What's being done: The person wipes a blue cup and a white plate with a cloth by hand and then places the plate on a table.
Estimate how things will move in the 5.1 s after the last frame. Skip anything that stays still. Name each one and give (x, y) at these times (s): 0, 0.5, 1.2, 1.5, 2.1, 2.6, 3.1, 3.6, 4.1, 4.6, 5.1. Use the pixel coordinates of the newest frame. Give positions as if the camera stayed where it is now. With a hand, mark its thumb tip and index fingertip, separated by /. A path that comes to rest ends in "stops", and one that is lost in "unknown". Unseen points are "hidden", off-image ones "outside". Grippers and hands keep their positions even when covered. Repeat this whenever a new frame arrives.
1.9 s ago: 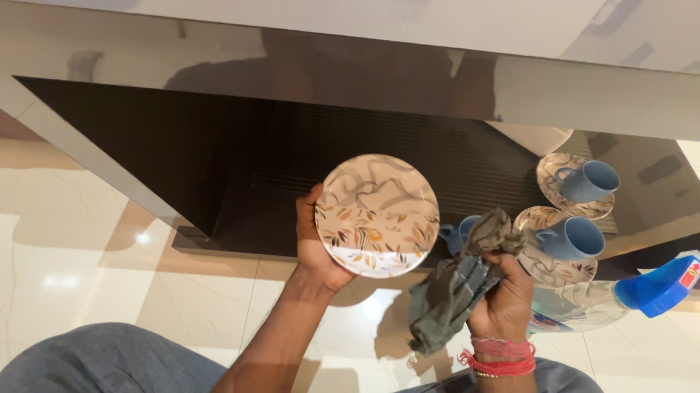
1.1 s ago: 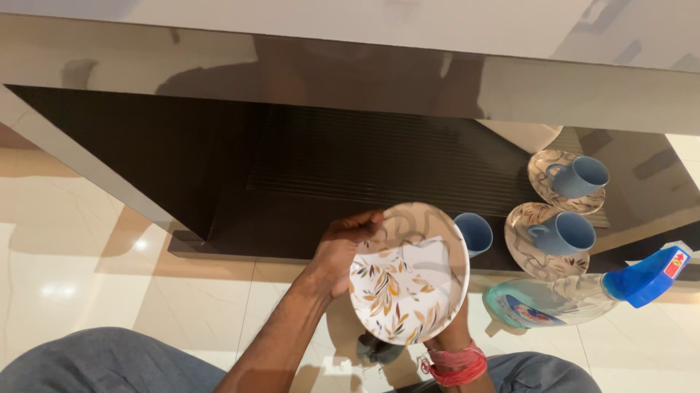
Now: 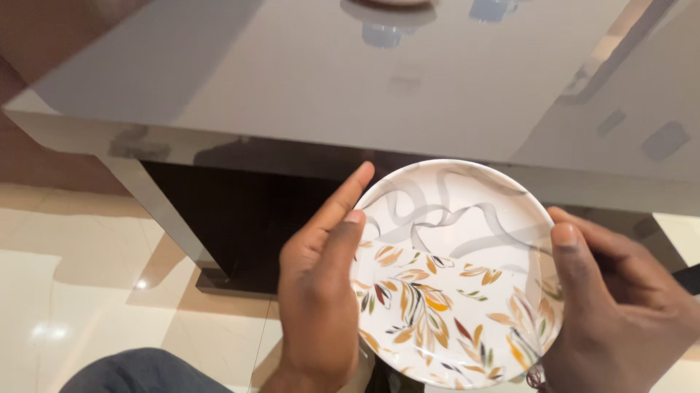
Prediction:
white leaf-patterned plate: (455, 273) (523, 189) (536, 89) (535, 86) (544, 42) outside outside outside stops
left hand: (357, 217)/(375, 174) (437, 127)/(413, 117) (475, 46)/(453, 71) (480, 50)/(453, 70) outside/(478, 12) outside outside outside outside outside outside
right hand: (564, 224)/(569, 210) (609, 132)/(599, 126) (604, 57)/(601, 59) (595, 61)/(590, 59) (596, 20)/(598, 18) outside outside outside outside outside outside

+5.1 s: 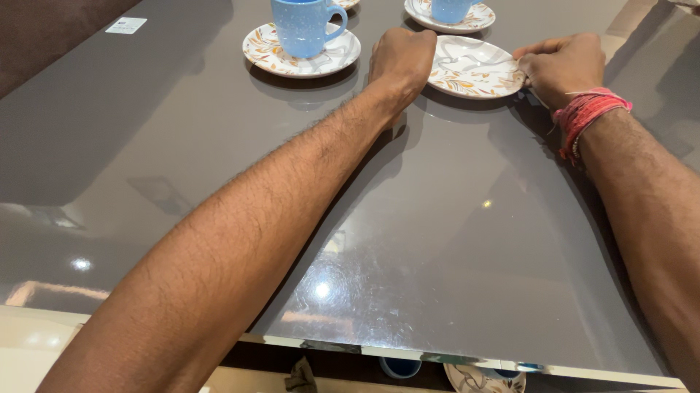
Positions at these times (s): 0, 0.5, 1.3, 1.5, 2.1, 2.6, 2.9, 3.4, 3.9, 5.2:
dark grey-green cloth: (301, 378) (301, 378) (301, 378) (301, 378) (301, 378) outside outside outside outside outside
blue cup: (400, 368) (400, 368) (400, 368) (400, 368) (428, 366) (453, 364) (455, 357) (403, 355) (354, 364) (341, 371)
left hand: (425, 42)/(424, 65) (418, 47)/(415, 74) (474, 112)/(456, 103) (478, 179)/(467, 148) outside outside/(435, 338) outside/(437, 332) outside/(393, 335) (324, 382)/(336, 347) (331, 364)/(340, 372)
right hand: (524, 62)/(519, 56) (527, 61)/(524, 53) (495, 167)/(480, 145) (450, 333)/(440, 313) outside outside outside outside outside/(426, 389) outside

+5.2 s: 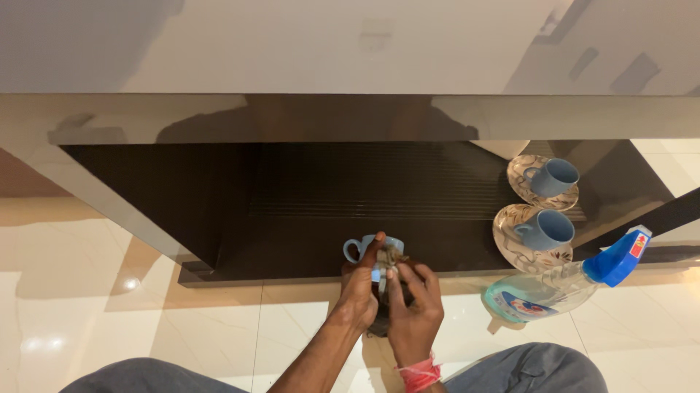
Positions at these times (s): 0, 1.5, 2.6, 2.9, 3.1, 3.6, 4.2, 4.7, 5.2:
dark grey-green cloth: (387, 293) (391, 296) (399, 298) (395, 298) (397, 301) (388, 299) (396, 307) (409, 278) (406, 318)
blue cup: (374, 255) (384, 260) (399, 258) (396, 256) (395, 265) (391, 266) (393, 270) (396, 267) (411, 270)
left hand: (381, 240)/(386, 248) (393, 243)/(394, 249) (404, 260)/(400, 249) (398, 257)/(408, 253) (403, 266)/(410, 260) (384, 246)/(390, 239) (394, 263)/(393, 235) (392, 251)/(388, 238) (398, 257)/(407, 250)
right hand: (391, 276)/(401, 264) (407, 275)/(417, 260) (423, 273)/(427, 261) (415, 275)/(422, 263) (420, 271)/(422, 256) (405, 279)/(416, 268) (416, 265)/(414, 265) (415, 266)/(428, 258) (444, 264)/(420, 261)

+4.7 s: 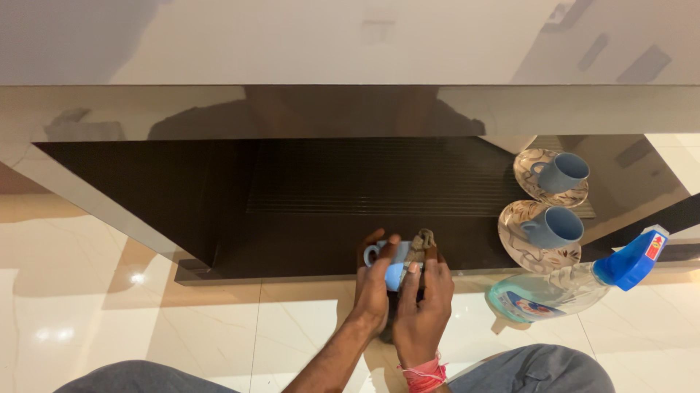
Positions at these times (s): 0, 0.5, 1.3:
dark grey-green cloth: (405, 286) (402, 326) (411, 307)
blue cup: (395, 265) (411, 269) (410, 261)
left hand: (391, 249)/(387, 235) (397, 256)/(407, 248) (415, 250)/(405, 227)
right hand: (414, 265)/(428, 257) (444, 262)/(420, 260) (439, 260)/(432, 246)

